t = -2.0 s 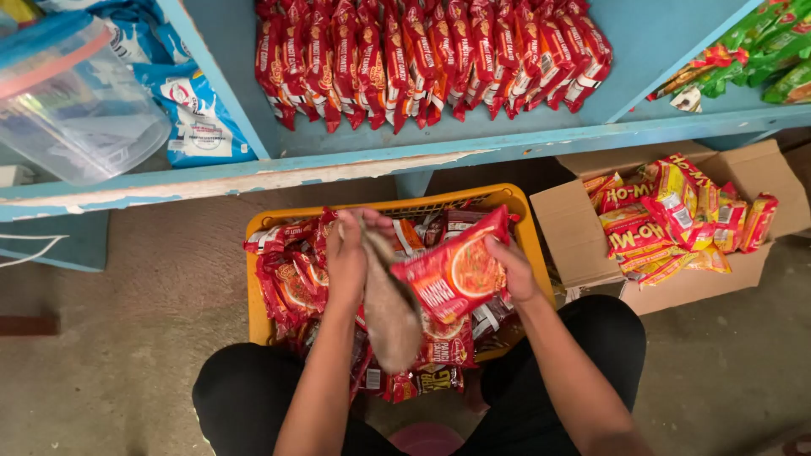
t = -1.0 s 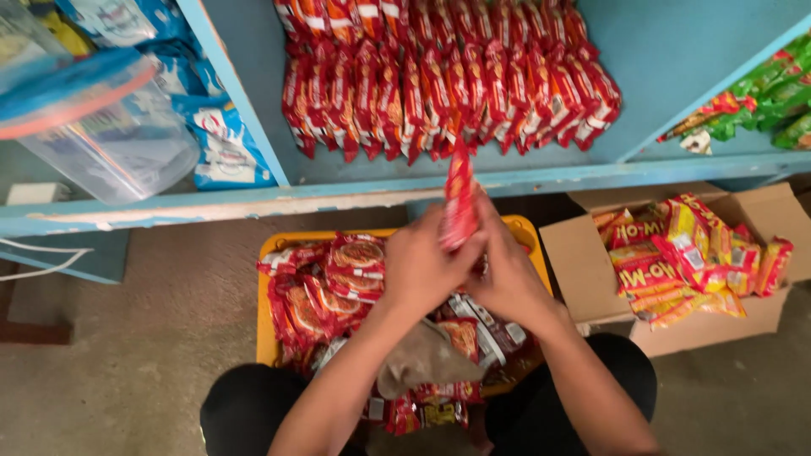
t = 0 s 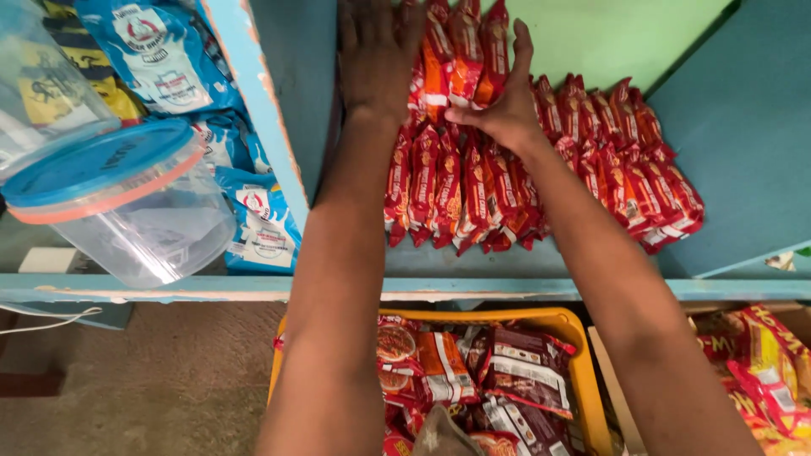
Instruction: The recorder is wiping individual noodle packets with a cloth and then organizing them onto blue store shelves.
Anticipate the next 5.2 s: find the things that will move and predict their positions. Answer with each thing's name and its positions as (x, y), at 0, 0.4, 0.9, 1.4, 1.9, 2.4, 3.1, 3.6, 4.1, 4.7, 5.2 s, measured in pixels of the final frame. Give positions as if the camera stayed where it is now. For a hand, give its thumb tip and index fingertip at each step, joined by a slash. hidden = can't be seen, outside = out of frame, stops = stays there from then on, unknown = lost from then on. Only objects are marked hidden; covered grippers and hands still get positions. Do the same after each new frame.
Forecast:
beige cloth: (441, 434) (441, 434) (441, 434) (441, 434) (441, 434) outside (302, 355) (479, 368) (474, 340) (447, 363) (426, 351)
red Pancit Canton noodle packet: (444, 367) (444, 367) (444, 367) (444, 367) (444, 367) (444, 367) (427, 394) (501, 397) outside outside (496, 400)
left hand: (383, 86)/outside (390, 108)/(434, 11) (426, 111)/(436, 10) (422, 114)/(435, 18) (420, 122)/(435, 15) outside/(498, 444) (235, 415)/(275, 383) outside (514, 411)/(502, 406) (482, 392)/(480, 392) (478, 441)/(450, 397)
right hand: (445, 116)/(521, 21) (445, 117)/(485, 31) (449, 123)/(482, 40) (452, 128)/(482, 43) (479, 138)/(552, 16) (548, 393)/(545, 375) (463, 415)/(422, 371) (514, 454)/(505, 395) (561, 424)/(527, 419) (557, 423)/(542, 436) (569, 407)/(545, 384)

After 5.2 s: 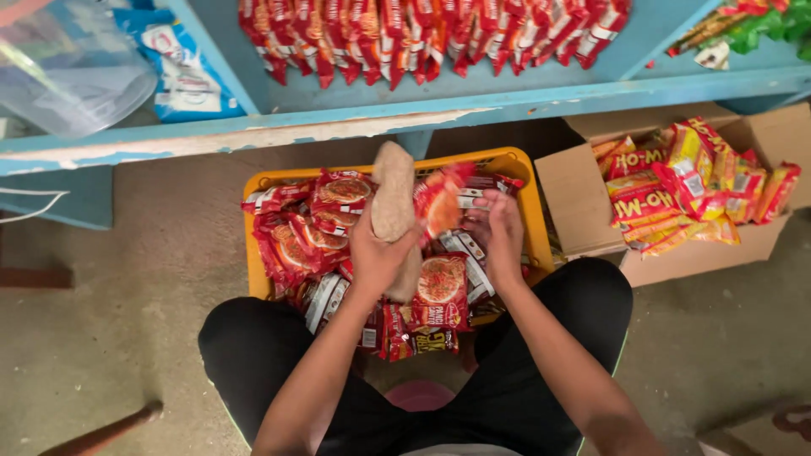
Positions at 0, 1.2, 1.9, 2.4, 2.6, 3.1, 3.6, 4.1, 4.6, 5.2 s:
beige cloth: (395, 209) (497, 267) (430, 243) (381, 226) (456, 266) (425, 253) (455, 259) (437, 261) (459, 266) (443, 259)
red Pancit Canton noodle packet: (440, 200) (473, 201) (455, 290) (472, 227) (487, 223) (456, 220) (482, 211) (460, 222) (482, 216) (507, 187)
left hand: (423, 229)/(398, 198) (498, 315)/(485, 253) (427, 230)/(404, 198) (448, 237)/(431, 200) (458, 242)/(436, 210) (403, 212)/(412, 226) (450, 237)/(439, 224) (419, 238)/(421, 228) (458, 278)/(449, 251) (401, 238)/(413, 200)
right hand: (503, 198)/(487, 191) (489, 246)/(478, 256) (452, 257)/(434, 261) (506, 253)/(481, 220) (506, 271)/(490, 214) (465, 220)/(447, 225) (490, 204)/(478, 216) (462, 218)/(460, 242) (510, 193)/(501, 187) (560, 185)/(517, 171)

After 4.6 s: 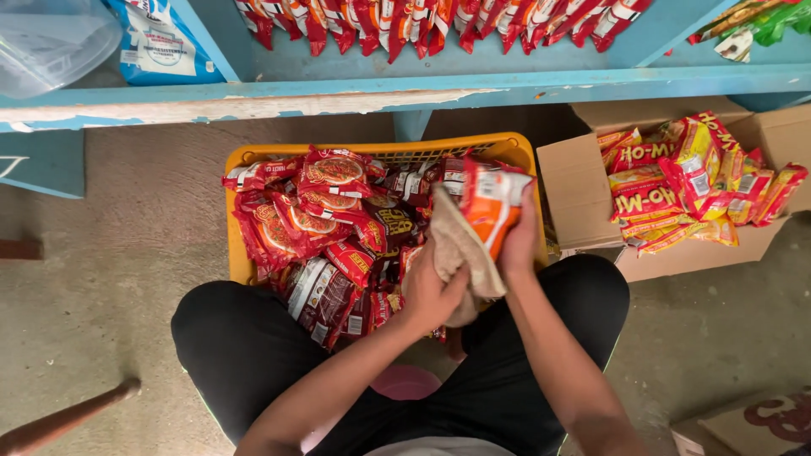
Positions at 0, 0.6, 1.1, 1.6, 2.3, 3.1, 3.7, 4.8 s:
beige cloth: (461, 257) (449, 250) (432, 223) (395, 235) (393, 223) (422, 238) (439, 245) (393, 267)
red Pancit Canton noodle packet: (492, 206) (519, 178) (469, 230) (434, 239) (450, 241) (475, 232) (474, 248) (440, 240)
left hand: (461, 269)/(453, 241) (408, 226)/(422, 186) (449, 228)/(426, 203) (404, 200)/(402, 198) (399, 208)/(402, 212) (401, 255)/(421, 239) (411, 262)/(435, 240) (399, 193)/(422, 218)
right hand: (522, 184)/(511, 177) (574, 178)/(528, 161) (500, 212)/(477, 236) (450, 233)/(445, 225) (490, 207)/(478, 226) (511, 206)/(501, 214) (501, 209)/(495, 215) (467, 214)/(437, 225)

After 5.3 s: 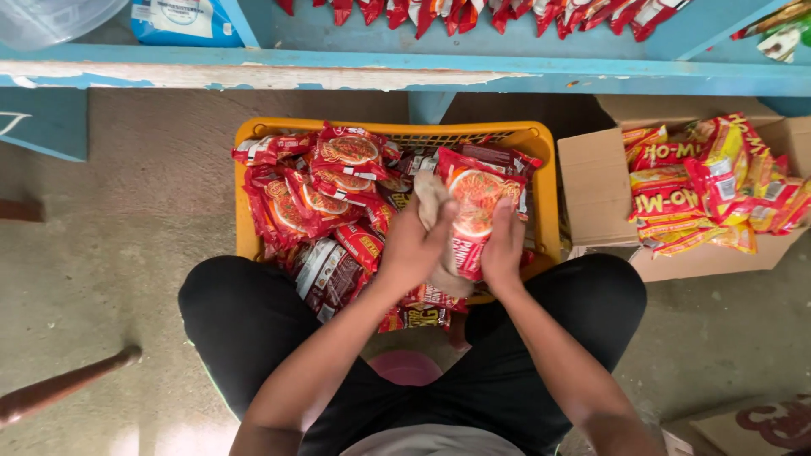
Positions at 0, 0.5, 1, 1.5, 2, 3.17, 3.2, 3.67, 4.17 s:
beige cloth: (435, 222) (422, 226) (417, 212) (411, 221) (387, 228) (420, 202) (424, 203) (404, 218) (420, 217)
red Pancit Canton noodle packet: (476, 209) (496, 184) (502, 189) (427, 208) (469, 239) (435, 246) (434, 246) (462, 233) (441, 250)
left hand: (457, 207)/(443, 201) (405, 165)/(411, 184) (447, 193)/(438, 180) (411, 233)/(434, 212) (475, 238)/(457, 209) (439, 211)/(422, 229) (441, 211)/(423, 232) (383, 204)/(402, 208) (422, 185)/(416, 206)
right hand: (503, 202)/(474, 210) (505, 197)/(504, 178) (511, 201)/(499, 186) (455, 248)/(478, 179) (459, 235)/(462, 235) (423, 268)/(434, 231) (419, 279)/(429, 235) (446, 247)/(460, 235) (434, 259)/(449, 249)

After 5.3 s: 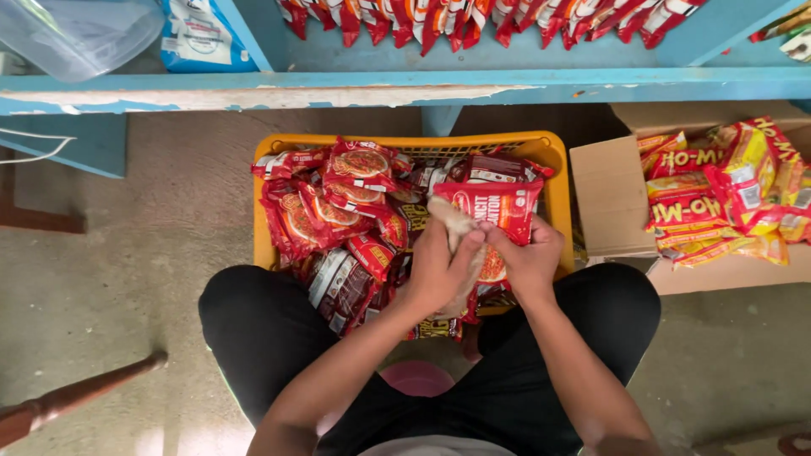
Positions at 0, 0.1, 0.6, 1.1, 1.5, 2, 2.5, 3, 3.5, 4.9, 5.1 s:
beige cloth: (459, 247) (461, 253) (410, 252) (442, 246) (419, 290) (446, 247) (446, 247) (446, 247) (446, 247) (377, 241) (316, 171)
red Pancit Canton noodle packet: (489, 225) (497, 225) (465, 245) (486, 234) (518, 207) outside outside outside outside hidden hidden
left hand: (477, 232)/(464, 214) (483, 243)/(468, 221) (394, 184)/(407, 203) (449, 217)/(457, 243) (477, 255)/(447, 207) (584, 27)/outside outside outside outside (325, 236)/(313, 197) (324, 226)/(307, 196)
right hand: (484, 225)/(499, 226) (489, 224)/(504, 227) (460, 249)/(472, 241) (480, 228)/(495, 231) (542, 203)/(541, 206) (521, 78)/outside outside outside outside (476, 269)/(473, 238) (467, 302)/(459, 251)

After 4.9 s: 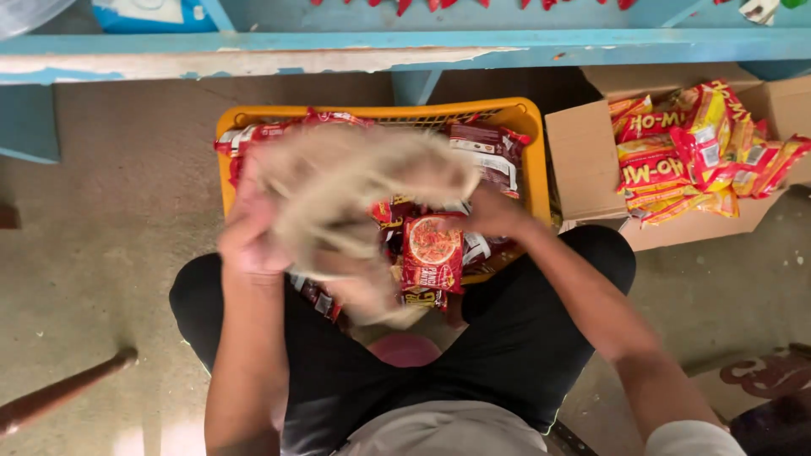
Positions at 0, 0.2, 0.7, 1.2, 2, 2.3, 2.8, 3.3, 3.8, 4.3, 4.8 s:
beige cloth: (348, 203) (279, 131) (414, 199) (452, 187) (446, 217) (365, 206) (435, 268) (425, 267) (421, 251) (450, 247) (425, 234)
red Pancit Canton noodle packet: (432, 252) (437, 250) (455, 199) (456, 198) (455, 210) (471, 196) (445, 239) (444, 241) (456, 228) (487, 209) (486, 201)
left hand: (295, 197)/(279, 158) (293, 188)/(271, 158) (391, 251)/(391, 233) (472, 214)/(455, 171) (447, 192)/(429, 164) (341, 130)/(342, 144) (449, 189)/(450, 182) (420, 177)/(435, 185) (424, 178)/(421, 193) (472, 210)/(461, 199) (443, 209)/(439, 188)
right hand: (448, 227)/(443, 197) (440, 260)/(429, 212) (476, 214)/(459, 195) (482, 198)/(432, 210) (477, 197)/(464, 198) (529, 188)/(502, 193) (475, 215)/(459, 240) (476, 226)/(469, 242) (476, 209)/(462, 192) (502, 203)/(507, 193) (521, 203)/(520, 173)

